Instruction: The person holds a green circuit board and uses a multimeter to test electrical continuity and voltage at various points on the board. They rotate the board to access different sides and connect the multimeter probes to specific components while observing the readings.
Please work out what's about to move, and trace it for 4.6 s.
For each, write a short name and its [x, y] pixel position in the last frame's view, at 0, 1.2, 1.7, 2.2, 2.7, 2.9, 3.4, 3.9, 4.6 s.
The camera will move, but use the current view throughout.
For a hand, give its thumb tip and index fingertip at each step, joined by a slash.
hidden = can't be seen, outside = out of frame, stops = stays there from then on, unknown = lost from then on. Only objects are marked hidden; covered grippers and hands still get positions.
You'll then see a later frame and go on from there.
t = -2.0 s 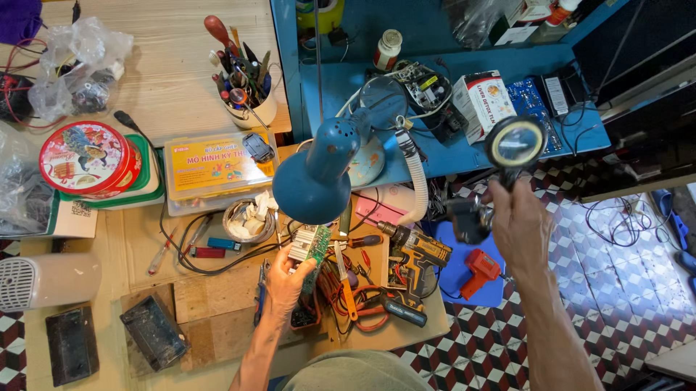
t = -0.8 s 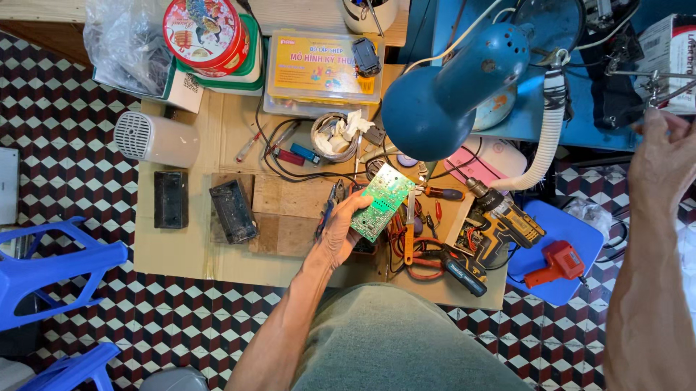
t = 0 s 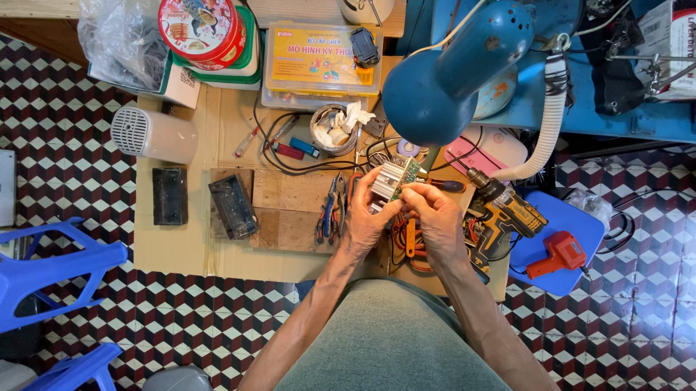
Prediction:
green circuit board: [396, 181] [393, 190] [398, 194] [402, 188] [403, 193] [402, 196] [406, 190] [432, 161] [427, 156]
left hand: [399, 202]/[382, 168] [403, 214]/[384, 174] [398, 218]/[384, 169] [373, 220]/[353, 191] [378, 216]/[371, 194] [381, 218]/[374, 196] [378, 210]/[376, 189] [402, 163]/[397, 164] [402, 144]/[405, 137]
right hand: [409, 193]/[403, 187] [412, 195]/[405, 195] [421, 188]/[411, 172] [434, 188]/[421, 180] [431, 193]/[417, 188] [430, 193]/[413, 193] [435, 194]/[423, 187] [460, 162]/[453, 157] [467, 139]/[461, 136]

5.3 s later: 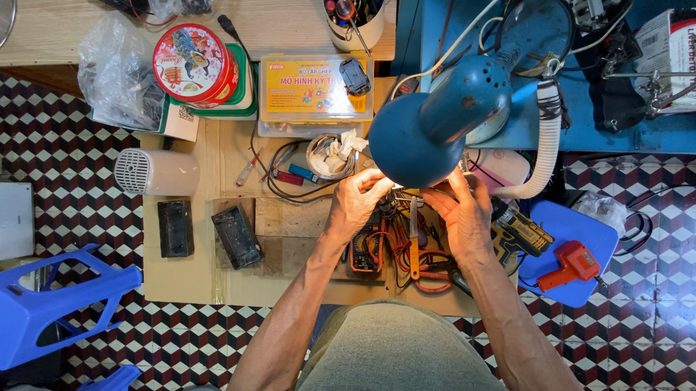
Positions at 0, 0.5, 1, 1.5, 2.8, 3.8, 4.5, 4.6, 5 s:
green circuit board: [419, 186] [421, 183] [422, 189] [418, 203] [408, 234] [420, 249] [422, 254] [425, 250] [396, 252]
left hand: [389, 180]/[394, 174] [385, 189]/[389, 182] [383, 199]/[385, 190] [383, 214]/[382, 203] [382, 252]/[372, 222] [371, 218]/[386, 237] [390, 226]/[386, 222] [384, 231]/[381, 229] [331, 246]/[338, 245]
right hand: [457, 171]/[456, 173] [450, 179]/[449, 173] [446, 195]/[447, 172] [445, 212]/[441, 184] [444, 254]/[439, 211] [449, 263]/[450, 227] [449, 266]/[448, 233] [456, 262]/[455, 232] [426, 266]/[425, 227]

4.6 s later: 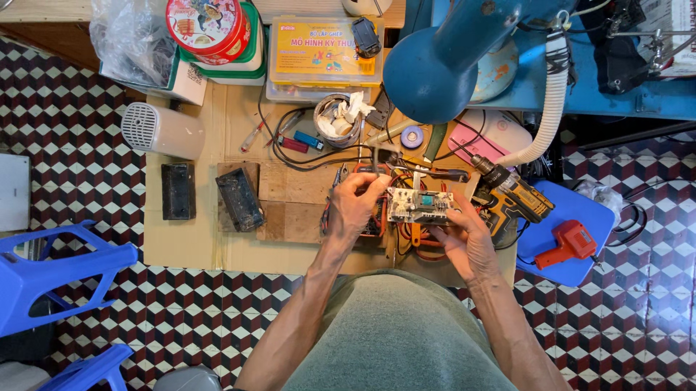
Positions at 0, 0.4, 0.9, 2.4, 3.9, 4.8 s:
green circuit board: [421, 205] [393, 202] [383, 202] [340, 193] [254, 266] [103, 235]
black power cable: [283, 160] [283, 160] [283, 160] [283, 160] [300, 201] [312, 205]
left hand: [382, 182]/[379, 184] [329, 193]/[336, 195] [314, 203]/[324, 205] [343, 213]/[342, 178] [259, 271]/[263, 242] [109, 248]/[105, 209]
right hand: [451, 212]/[450, 189] [423, 211]/[421, 179] [406, 211]/[403, 183] [385, 198]/[370, 186] [302, 190]/[281, 212] [336, 163]/[321, 165]

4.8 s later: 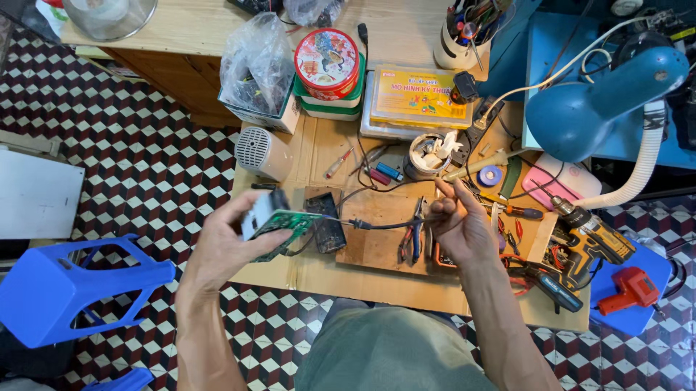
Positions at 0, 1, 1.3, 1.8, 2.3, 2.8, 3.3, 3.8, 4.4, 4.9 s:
green circuit board: [281, 226] [311, 195] [351, 188] [390, 192] [433, 197] [451, 184] [453, 184] [464, 170] [459, 188] [459, 189]
black power cable: [408, 224] [468, 185] [557, 216] [541, 300] [533, 182] [519, 179] [562, 184] stops
left hand: [288, 238]/[281, 203] [311, 183]/[316, 170] [353, 177]/[358, 164] [400, 180]/[402, 174] [445, 183]/[442, 183] [463, 171]/[457, 173] [462, 166]/[463, 180] [481, 189]/[454, 155] [458, 176]/[453, 183] [457, 171]/[460, 187]
right hand: [462, 185]/[442, 185] outside/[651, 144] outside outside [577, 232]/[574, 227] [513, 196]/[503, 205] [489, 175]/[476, 176] [492, 169]/[479, 172] [489, 171]/[482, 164] [485, 166]/[479, 164]

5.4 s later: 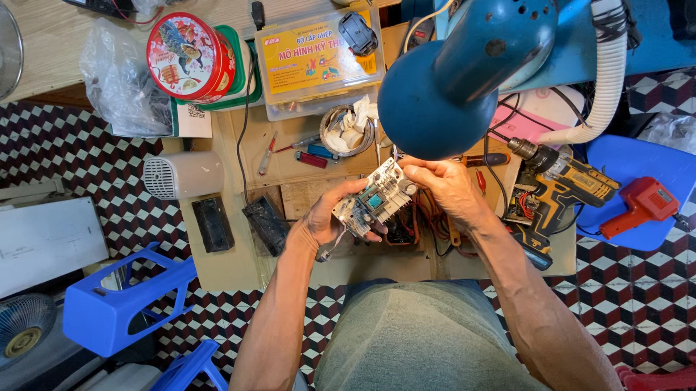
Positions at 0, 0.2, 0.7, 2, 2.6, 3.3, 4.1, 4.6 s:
green circuit board: [375, 199] [374, 198] [372, 194] [351, 207] [373, 216] [380, 221] [369, 217] [332, 235]
left hand: [361, 180]/[385, 190] [361, 180]/[386, 190] [347, 182]/[362, 181] [343, 176]/[364, 186] [334, 193]/[344, 180] [373, 201]/[377, 187] [368, 205]/[370, 195] [314, 207]/[317, 198]
right hand: [410, 167]/[398, 165] [406, 171]/[396, 168] [404, 178]/[397, 171] [362, 225]/[378, 169] [360, 223]/[388, 178] [370, 222]/[391, 193] [359, 228]/[379, 209] [418, 270]/[420, 258]

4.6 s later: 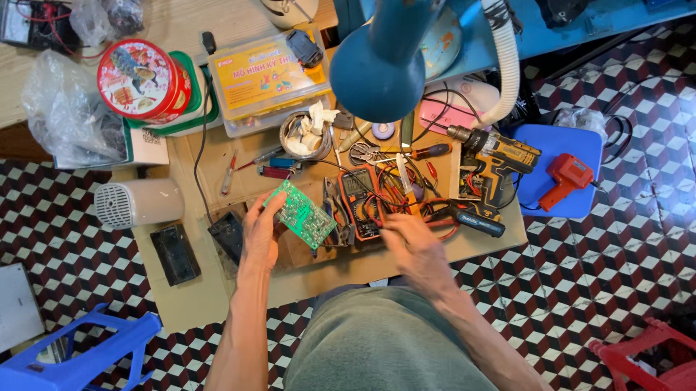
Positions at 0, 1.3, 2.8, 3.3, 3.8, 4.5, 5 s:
red and black multimeter probe leads: [388, 201] [393, 208] [397, 219] [404, 222] [404, 219] [361, 199] [392, 210]
left hand: [281, 196]/[284, 190] [295, 199]/[292, 193] [371, 211]/[366, 205] [340, 208]/[334, 206] [351, 233]/[350, 238] [323, 210]/[325, 206] [291, 194]/[296, 195]
right hand: [387, 237]/[388, 227] [401, 233]/[410, 212] [405, 233]/[410, 226] [403, 257]/[408, 247] [403, 252]/[407, 249] [352, 210]/[342, 210] [395, 216]/[383, 218]

